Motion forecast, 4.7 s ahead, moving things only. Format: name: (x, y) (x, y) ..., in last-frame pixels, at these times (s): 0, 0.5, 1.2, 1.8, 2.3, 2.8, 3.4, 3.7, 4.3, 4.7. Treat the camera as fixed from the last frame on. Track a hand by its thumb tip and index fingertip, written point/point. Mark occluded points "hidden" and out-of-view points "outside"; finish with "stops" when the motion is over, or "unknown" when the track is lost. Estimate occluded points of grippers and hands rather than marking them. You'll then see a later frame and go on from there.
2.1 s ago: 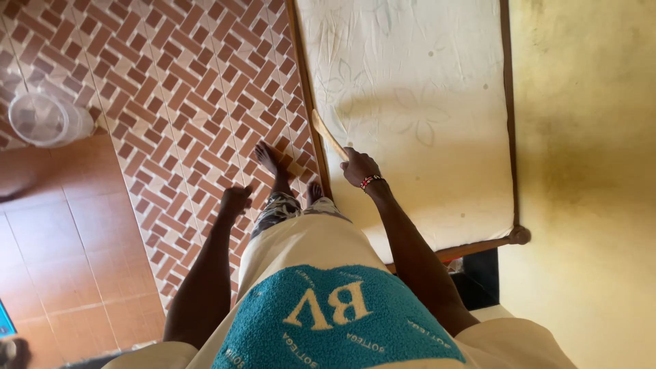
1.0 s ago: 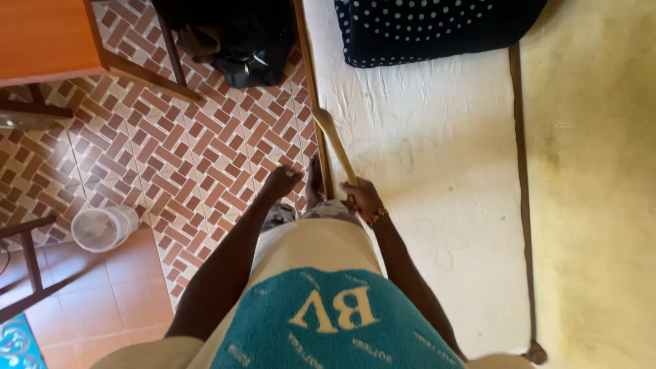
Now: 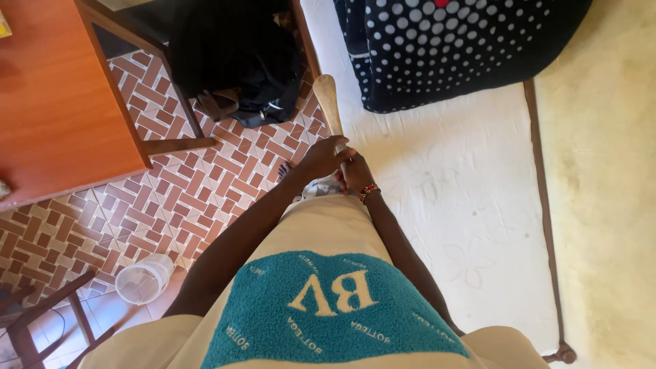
flat wooden cooking stick: (332, 116) (322, 75) (323, 38) (327, 49) (334, 70) (333, 79) (326, 94) (328, 105) (335, 111) (335, 109)
left hand: (353, 151)/(344, 139) (349, 105)/(334, 99) (346, 68)/(326, 56) (342, 60)/(327, 63) (356, 83)/(353, 82) (362, 85)/(351, 87) (354, 85)/(346, 103) (346, 119)/(342, 123) (352, 125)/(348, 128) (356, 121)/(353, 119)
right hand: (343, 161)/(338, 162) (336, 117)/(339, 116) (337, 70)/(335, 47) (327, 88)/(335, 67) (327, 81)/(331, 70) (331, 100)/(331, 87) (338, 132)/(337, 120) (347, 148)/(348, 138) (344, 136)/(349, 132) (347, 142)/(350, 133)

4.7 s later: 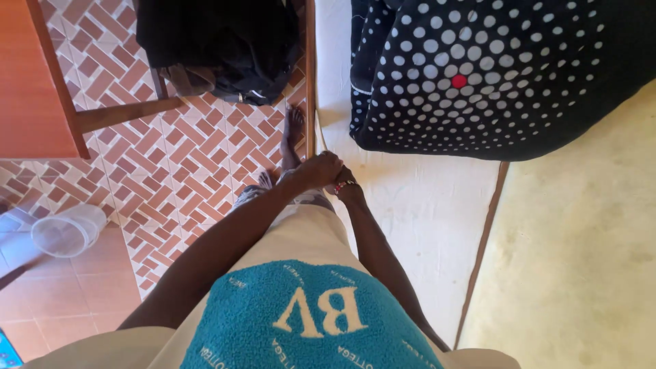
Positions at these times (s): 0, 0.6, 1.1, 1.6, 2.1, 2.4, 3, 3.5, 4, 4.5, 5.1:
flat wooden cooking stick: (322, 140) (318, 142) (323, 155) (320, 153) (314, 157) (308, 160) (304, 169) (304, 180) (303, 177) (302, 186) (297, 197)
left hand: (339, 166)/(336, 162) (335, 165)/(335, 162) (331, 183)/(334, 175) (337, 170)/(337, 168) (307, 178)/(322, 163) (304, 197)/(318, 171) (306, 199)/(311, 180) (306, 210)/(309, 183) (301, 204)/(306, 180) (293, 214)/(301, 189) (285, 224)/(295, 201)
right hand: (325, 174)/(330, 164) (323, 180)/(332, 175) (322, 183)/(327, 176) (327, 195)/(328, 190) (328, 187)/(324, 173) (316, 194)/(315, 176) (300, 206)/(309, 188) (302, 204)/(305, 199) (300, 207)/(302, 197) (295, 218)/(301, 208) (287, 232)/(297, 211)

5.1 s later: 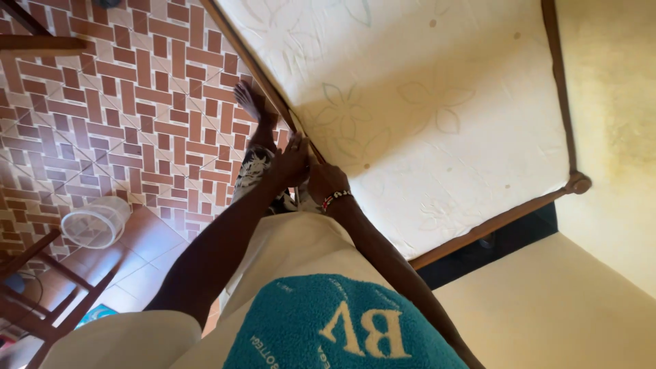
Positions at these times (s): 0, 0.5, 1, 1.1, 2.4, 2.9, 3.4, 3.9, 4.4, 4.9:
flat wooden cooking stick: (301, 131) (301, 139) (309, 139) (311, 138) (318, 132) (312, 140) (312, 137) (312, 136) (316, 141) (322, 149)
left hand: (309, 162)/(303, 134) (307, 173)/(307, 148) (300, 160)/(290, 147) (300, 160)/(290, 152) (332, 162)/(316, 153) (326, 170)/(314, 163) (324, 175)/(313, 177) (324, 175)/(311, 172) stops
right hand: (313, 173)/(309, 147) (308, 178)/(309, 159) (321, 168)/(321, 158) (324, 169)/(324, 156) (345, 163)/(337, 142) (323, 175)/(327, 147) (336, 163)/(331, 145) (336, 163)/(330, 143) (330, 169)/(334, 152) (342, 172)/(344, 164)

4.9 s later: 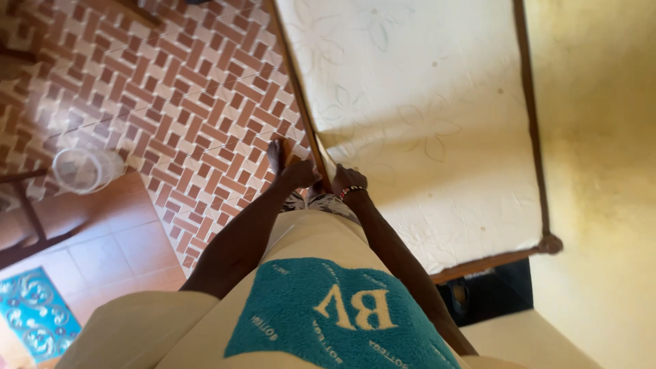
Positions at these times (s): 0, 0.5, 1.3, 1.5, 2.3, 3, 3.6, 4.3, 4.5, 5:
flat wooden cooking stick: (326, 155) (321, 156) (325, 160) (325, 159) (342, 168) (337, 169) (336, 178) (341, 174) (342, 175) (350, 182)
left hand: (321, 177)/(313, 174) (317, 179)/(305, 172) (312, 181)/(302, 174) (310, 179)/(301, 174) (329, 197)/(318, 196) (314, 187)/(307, 189) (323, 195)/(312, 195) (321, 199)/(317, 193) (324, 196)/(315, 191) (319, 196)/(309, 191)
right hand: (338, 179)/(342, 173) (318, 178)/(324, 174) (325, 182)/(330, 178) (328, 182)/(331, 177) (348, 194)/(348, 185) (354, 189)/(350, 177) (346, 196)/(346, 191) (340, 196)/(348, 197) (345, 200)/(349, 198) (351, 202)/(361, 200)

